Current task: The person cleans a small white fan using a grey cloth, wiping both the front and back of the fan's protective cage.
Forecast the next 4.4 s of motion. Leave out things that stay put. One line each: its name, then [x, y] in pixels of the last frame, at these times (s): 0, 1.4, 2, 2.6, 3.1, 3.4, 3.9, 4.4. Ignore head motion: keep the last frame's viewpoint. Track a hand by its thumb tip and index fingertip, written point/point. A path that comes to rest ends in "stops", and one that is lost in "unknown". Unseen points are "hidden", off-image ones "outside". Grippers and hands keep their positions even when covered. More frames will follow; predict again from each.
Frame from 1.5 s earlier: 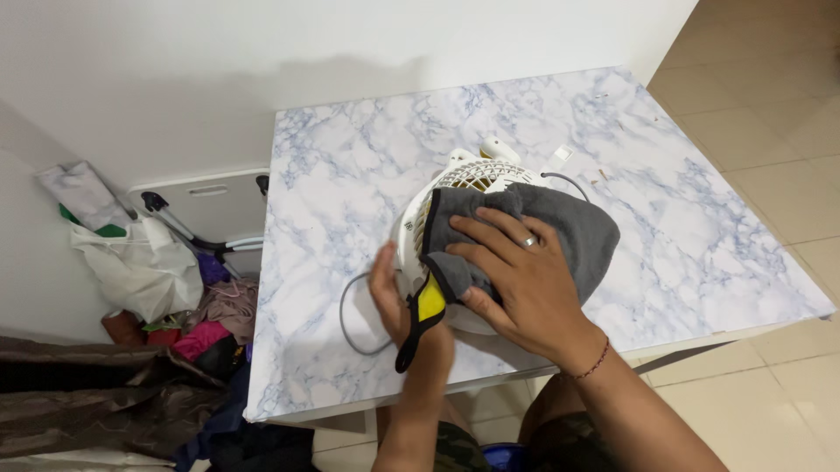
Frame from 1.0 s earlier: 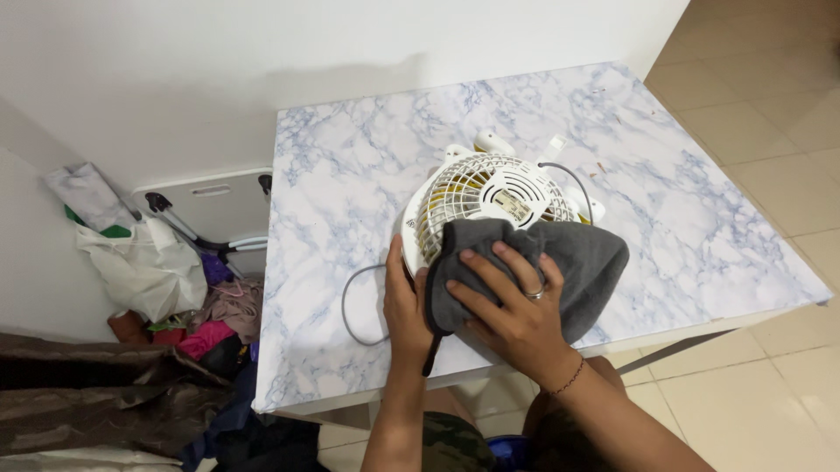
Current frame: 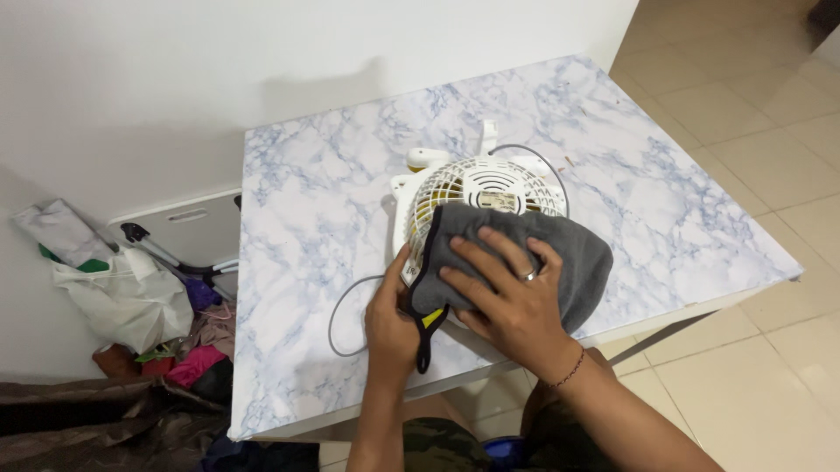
small white fan: [483, 239] [475, 241] [480, 219] [490, 221] [489, 221] [477, 219] [478, 220] [478, 227]
grey and yellow cloth: [514, 269] [513, 234] [549, 247] [612, 221] [590, 250] [587, 276] stops
left hand: [442, 299]/[406, 244] [462, 308]/[415, 254] [518, 262]/[517, 223] [524, 255]/[519, 217] [549, 244]/[506, 220] [521, 242]/[529, 194] [532, 232]/[534, 199] [494, 258]/[520, 236]
right hand: [460, 307]/[447, 274] [472, 226]/[468, 197] [544, 233]/[546, 207] [637, 191]/[636, 187] [575, 216]/[583, 177] [550, 257]/[561, 213] [552, 254]/[563, 217] [588, 256]/[570, 247]

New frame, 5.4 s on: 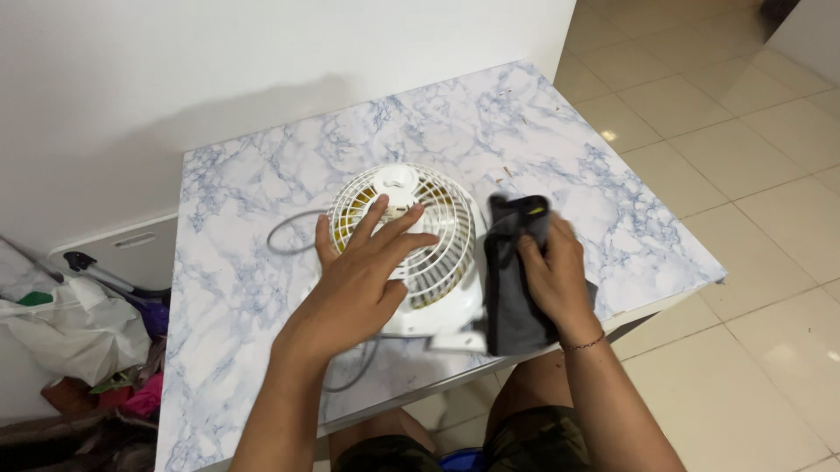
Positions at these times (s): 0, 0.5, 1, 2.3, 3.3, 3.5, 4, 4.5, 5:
grey and yellow cloth: [520, 275] [505, 269] [506, 241] [498, 253] [493, 241] [477, 253] [440, 232] [441, 228] [448, 297]
left hand: [393, 287]/[433, 241] [447, 259]/[431, 208] [426, 272]/[428, 233] [430, 255]/[438, 215] [415, 255]/[423, 229] [413, 257]/[420, 238] [397, 270]/[398, 262] [340, 272]/[319, 244] [327, 280]/[327, 261]
right hand: [523, 235]/[522, 223] [458, 277]/[456, 244] [487, 254]/[481, 237] [477, 267]/[471, 241] [481, 237]/[472, 221] [472, 253]/[459, 194] [422, 238]/[392, 189] [425, 263]/[391, 212] [375, 351]/[343, 315]

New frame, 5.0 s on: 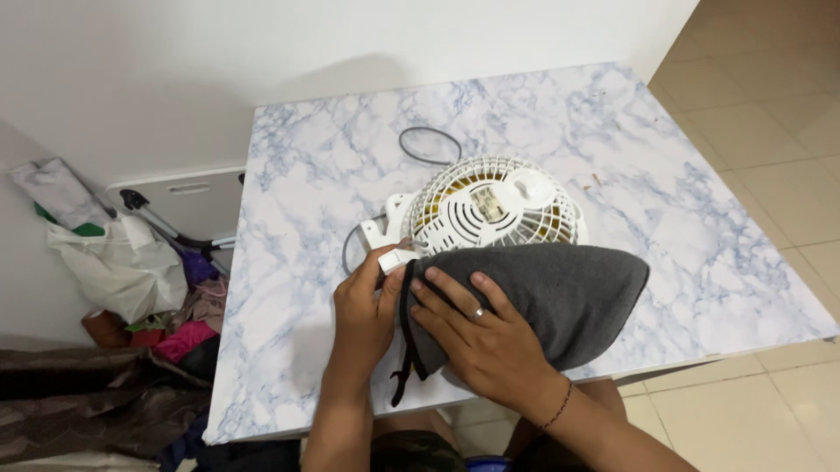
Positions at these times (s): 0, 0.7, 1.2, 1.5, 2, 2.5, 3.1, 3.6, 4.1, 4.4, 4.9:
small white fan: [488, 236] [482, 238] [485, 243] [482, 247] [486, 242] [493, 248] [492, 244] [492, 253] stops
grey and yellow cloth: [532, 304] [542, 310] [530, 292] [555, 287] [581, 256] [629, 251] [571, 235] [572, 240] [573, 290] [557, 232] [560, 251]
left hand: [403, 264]/[403, 243] [420, 284]/[410, 256] [449, 296]/[430, 256] [464, 289]/[463, 234] [422, 250]/[453, 201] [556, 281]/[550, 253] [548, 272]/[544, 230] [554, 276]/[542, 212] [537, 266]/[531, 216] [532, 263]/[528, 227] [523, 253]/[520, 199]
right hand: [442, 346]/[417, 303] [540, 312]/[517, 304] [484, 314]/[486, 246] [577, 287]/[561, 229] [576, 237]/[573, 246] [653, 241]/[633, 234] [566, 229]/[558, 225] [566, 234]/[553, 228] [558, 294]/[544, 277] [544, 203]/[530, 203] [548, 242]/[544, 226]

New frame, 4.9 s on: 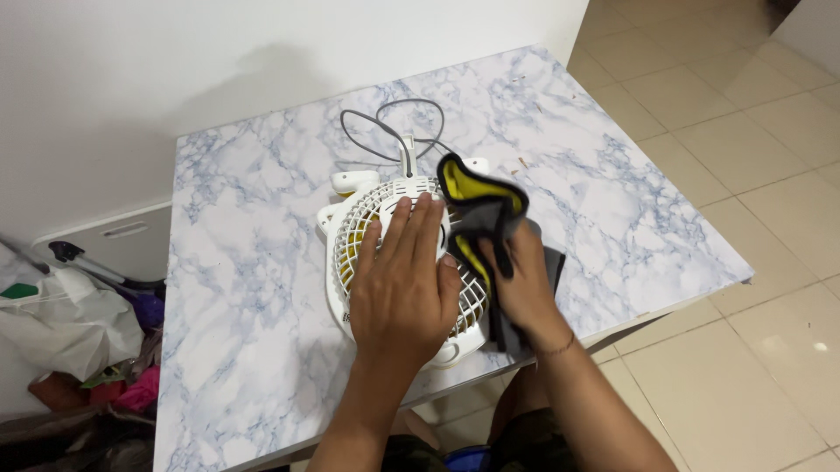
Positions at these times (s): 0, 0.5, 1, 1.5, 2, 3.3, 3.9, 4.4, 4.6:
small white fan: [409, 265] [412, 269] [417, 273] [425, 265] [416, 271] [412, 282] [415, 269] [420, 272] [409, 271]
grey and yellow cloth: [496, 246] [478, 263] [485, 217] [489, 298] [444, 258] [455, 273] [452, 308] [483, 302] [484, 294]
left hand: [446, 257]/[435, 204] [441, 283]/[419, 224] [413, 276]/[405, 227] [397, 291]/[389, 227] [374, 289]/[346, 238] [378, 301]/[356, 245] [316, 366]/[338, 244] [327, 357]/[380, 255] [324, 354]/[349, 263]
right hand: [482, 239]/[478, 223] [470, 263]/[448, 213] [484, 200]/[469, 205] [450, 308]/[451, 272] [406, 263]/[382, 220] [413, 258]/[404, 216] [421, 360]/[396, 331] [434, 357]/[451, 284] [437, 348]/[443, 272]

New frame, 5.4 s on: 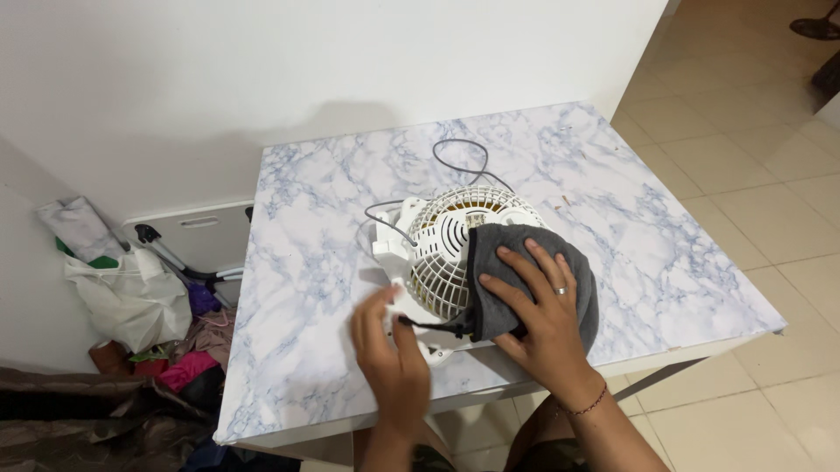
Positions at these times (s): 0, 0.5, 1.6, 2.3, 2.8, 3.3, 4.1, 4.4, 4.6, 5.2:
small white fan: [466, 258] [473, 251] [473, 259] [480, 263] [484, 259] [484, 261] [477, 264] [477, 262] stops
grey and yellow cloth: [530, 286] [501, 307] [473, 353] [472, 355] [485, 360] [482, 361] [579, 350] [602, 299] [545, 294] [569, 277]
left hand: [394, 318]/[399, 295] [397, 318]/[376, 280] [389, 351]/[366, 275] [392, 342]/[378, 283] [402, 362]/[383, 283] [386, 356]/[383, 282] [415, 361]/[399, 302] [419, 359]/[400, 301] [458, 312]/[443, 267] [532, 273]/[523, 243]
right hand: [496, 330]/[483, 280] [460, 338]/[434, 320] [424, 394]/[401, 348] [423, 394]/[393, 349] [442, 403]/[403, 347] [440, 399]/[410, 379] [528, 361]/[540, 337] [617, 276]/[636, 257] [515, 296]/[514, 259] [559, 256]/[550, 251]

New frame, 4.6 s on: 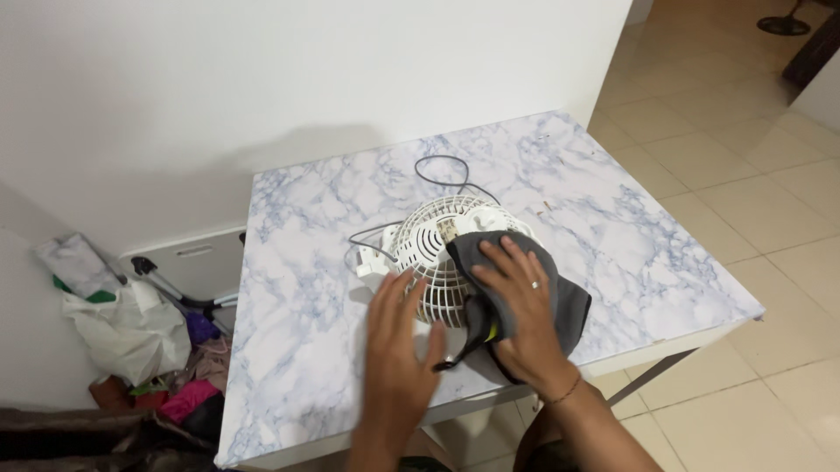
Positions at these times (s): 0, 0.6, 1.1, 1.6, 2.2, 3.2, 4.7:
small white fan: [453, 266] [453, 267] [465, 265] [451, 280] [461, 286] [456, 277] [449, 286]
grey and yellow cloth: [518, 299] [545, 281] [526, 243] [539, 306] [524, 264] [536, 288] [527, 310]
left hand: [437, 323]/[419, 280] [506, 280]/[496, 251] [484, 298]/[491, 271] [494, 279]/[472, 241] [497, 287]/[486, 245] [489, 283]/[480, 250] [478, 296]/[478, 258]
right hand: [491, 303]/[485, 267] [533, 261]/[525, 257] [520, 217]/[504, 225] [523, 285]/[526, 266] [513, 223]/[516, 218] [531, 265]/[522, 239] [495, 314]/[488, 281]

